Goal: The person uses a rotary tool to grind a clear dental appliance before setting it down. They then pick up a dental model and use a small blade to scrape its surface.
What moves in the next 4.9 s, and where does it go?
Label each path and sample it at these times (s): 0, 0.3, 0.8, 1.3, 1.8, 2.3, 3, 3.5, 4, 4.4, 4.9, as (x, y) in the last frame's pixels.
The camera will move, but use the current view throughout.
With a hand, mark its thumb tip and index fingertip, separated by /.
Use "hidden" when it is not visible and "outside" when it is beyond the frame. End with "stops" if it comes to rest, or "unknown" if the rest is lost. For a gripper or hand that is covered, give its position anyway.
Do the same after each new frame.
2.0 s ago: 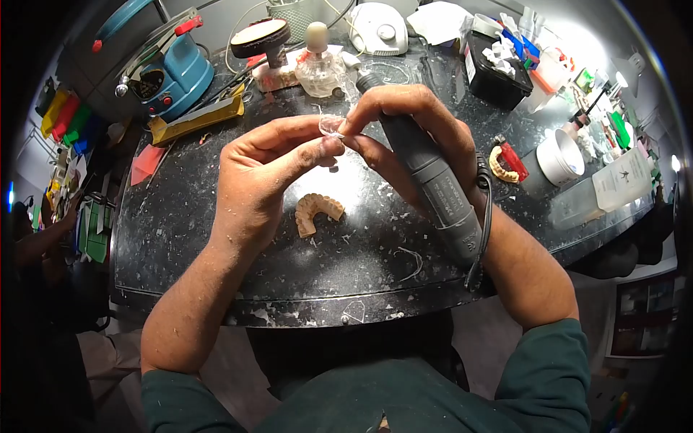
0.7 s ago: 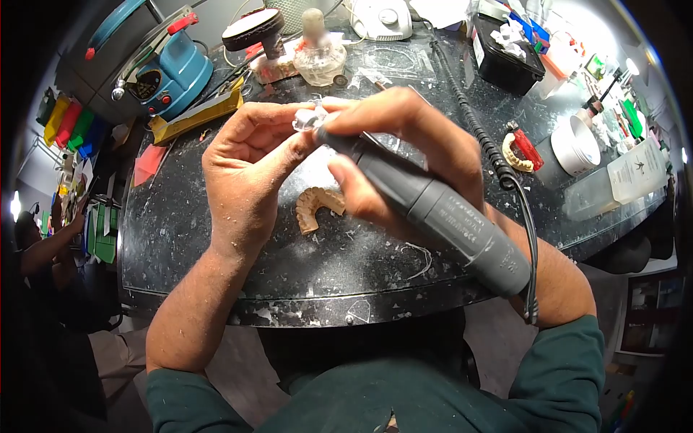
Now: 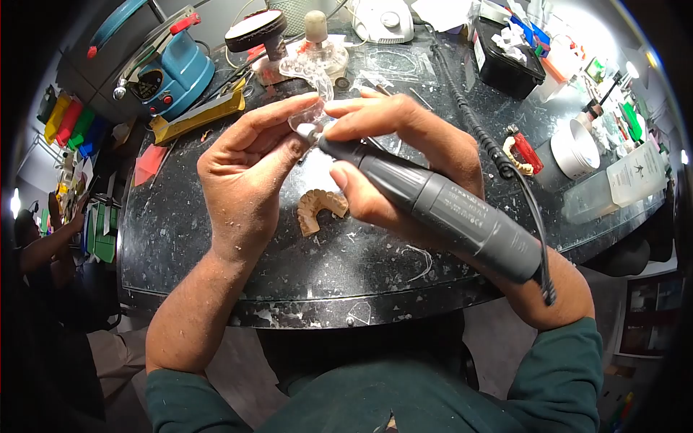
dark gray rotary tool: (431, 198) (435, 191) (432, 200) (430, 212) (438, 207) (437, 199) (446, 185) (442, 186) (428, 210) (431, 208) (440, 197)
clear dental appliance: (313, 93) (314, 92) (309, 107) (311, 122) (309, 111) (310, 111) (314, 92) (311, 96) (314, 128) (307, 112) (308, 105)
left hand: (303, 137)/(304, 98) (300, 137)/(303, 100) (310, 137)/(304, 107) (308, 135)/(302, 110) (311, 139)/(303, 109) (310, 136)/(304, 110) (304, 139)/(302, 100) (312, 139)/(307, 106) (316, 144)/(306, 118) (310, 137)/(304, 111) (312, 134)/(305, 106)
right hand: (347, 176)/(344, 135) (350, 175)/(344, 135) (353, 178)/(343, 130) (337, 195)/(346, 145) (342, 190)/(351, 132) (337, 192)/(349, 127) (350, 166)/(348, 128) (352, 166)/(349, 124) (351, 187)/(339, 145) (341, 191)/(350, 137) (359, 172)/(354, 126)

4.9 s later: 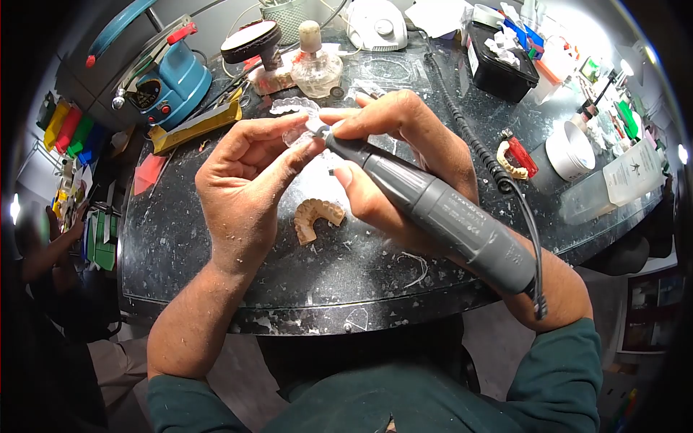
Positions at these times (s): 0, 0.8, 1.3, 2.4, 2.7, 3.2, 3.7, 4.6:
dark gray rotary tool: (431, 206) (428, 207) (434, 194) (427, 209) (427, 208) (444, 174) (472, 142) (441, 176)
clear dental appliance: (302, 117) (302, 111) (306, 105) (305, 135) (305, 135) (332, 123) (322, 118) (311, 115)
left hand: (306, 146)/(300, 118) (307, 149)/(296, 117) (300, 153)/(294, 116) (310, 154)/(300, 131) (305, 148)/(299, 124) (317, 149)/(308, 107) (299, 144)/(288, 122) (309, 156)/(302, 141)
right hand: (352, 182)/(346, 138) (342, 190)/(348, 143) (341, 184)/(341, 139) (346, 195)/(335, 148) (343, 188)/(338, 133) (357, 134)/(362, 80) (374, 118)/(360, 74) (352, 151)/(352, 115)

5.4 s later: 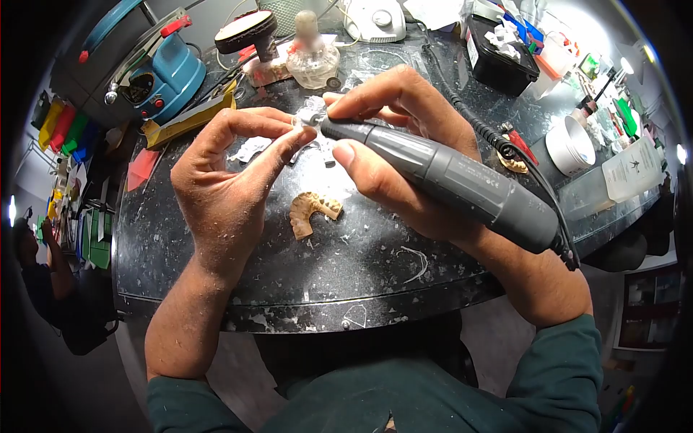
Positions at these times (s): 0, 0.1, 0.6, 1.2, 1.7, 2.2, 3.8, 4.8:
dark gray rotary tool: (442, 173) (435, 173) (434, 183) (480, 132) (471, 138) (437, 169) (417, 210) (430, 178)
clear dental appliance: (310, 113) (308, 113) (307, 112) (329, 113) (329, 103) (315, 94) (304, 104) (312, 92)
left hand: (299, 140)/(290, 127) (299, 140)/(290, 131) (296, 139)/(286, 131) (306, 147)/(287, 118) (301, 133)/(304, 112) (302, 133)/(299, 110) (304, 143)/(300, 124) (298, 132)/(296, 101)
right hand: (339, 163)/(339, 119) (337, 160)/(340, 115) (334, 177)/(333, 123) (377, 80)/(370, 70) (375, 89)/(376, 51) (350, 140)/(352, 100) (344, 186)/(329, 135) (353, 161)/(343, 113)

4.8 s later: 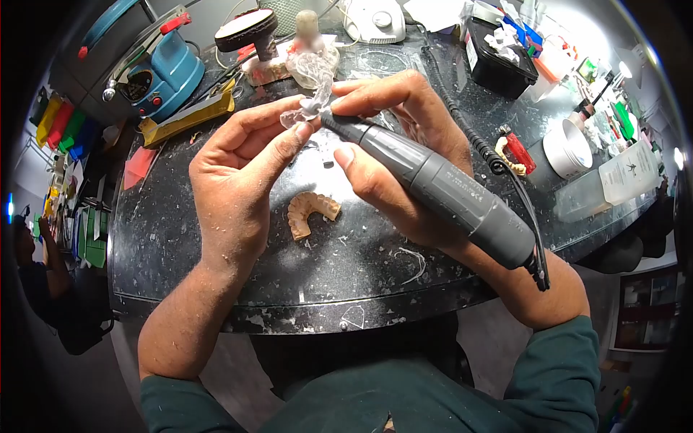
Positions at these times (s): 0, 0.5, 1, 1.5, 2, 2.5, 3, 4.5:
dark gray rotary tool: (431, 180) (438, 174) (439, 174) (443, 170) (440, 174) (432, 190) (425, 197) (432, 185)
right hand: (354, 162)/(345, 114) (353, 164)/(344, 116) (355, 162)/(347, 114) (357, 160)/(348, 113) (356, 164)/(342, 119) (355, 168)/(340, 126) (352, 178)/(336, 127) (348, 168)/(342, 117)

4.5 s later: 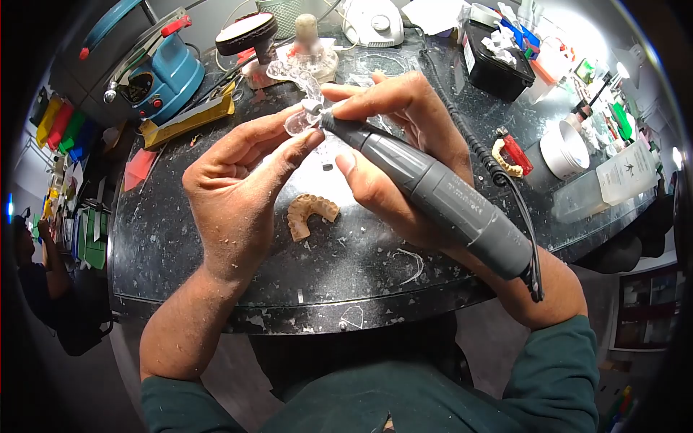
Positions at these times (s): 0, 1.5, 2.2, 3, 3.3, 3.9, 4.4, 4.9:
dark gray rotary tool: (429, 186) (430, 169) (444, 159) (448, 155) (446, 160) (440, 165) stops
left hand: (302, 143)/(296, 113) (300, 139)/(296, 103) (290, 125)/(297, 108) (283, 123)/(293, 103) (281, 121)/(295, 105) (292, 130)/(295, 106) stops
right hand: (347, 170)/(341, 120) (352, 153)/(358, 101) (370, 136)/(373, 89) (371, 138)/(368, 91) (372, 139)/(369, 93) (359, 147)/(358, 100) (366, 150)/(359, 105) (363, 150)/(362, 99)

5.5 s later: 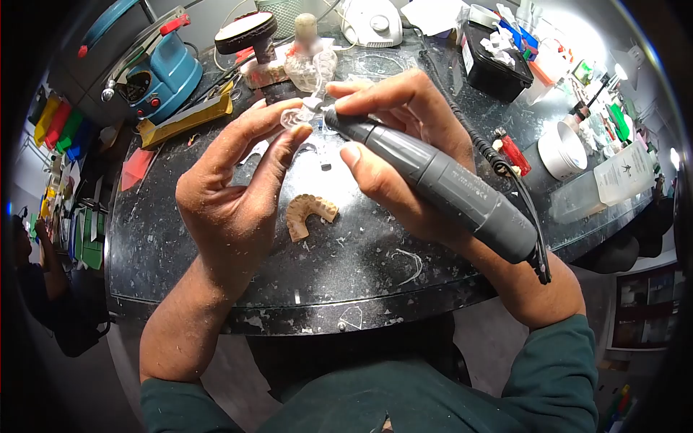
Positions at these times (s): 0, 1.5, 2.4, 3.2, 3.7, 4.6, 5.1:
dark gray rotary tool: (433, 174) (428, 196) (456, 164) (429, 201) (432, 193) (420, 196) (413, 208)
clear dental appliance: (311, 97) (311, 89) (336, 109) (284, 140) (289, 145) (287, 148) (290, 142)
left hand: (292, 137)/(289, 106) (302, 142)/(292, 109) (321, 153)/(323, 126) (305, 143)/(293, 124) (313, 147)/(295, 130) (303, 150)/(292, 130) (304, 148)/(294, 130)
right hand: (359, 151)/(361, 101) (343, 180)/(342, 120) (356, 122)/(366, 73) (339, 177)/(347, 123) (339, 175)/(347, 127) (331, 188)/(333, 133) (329, 209)/(321, 151)

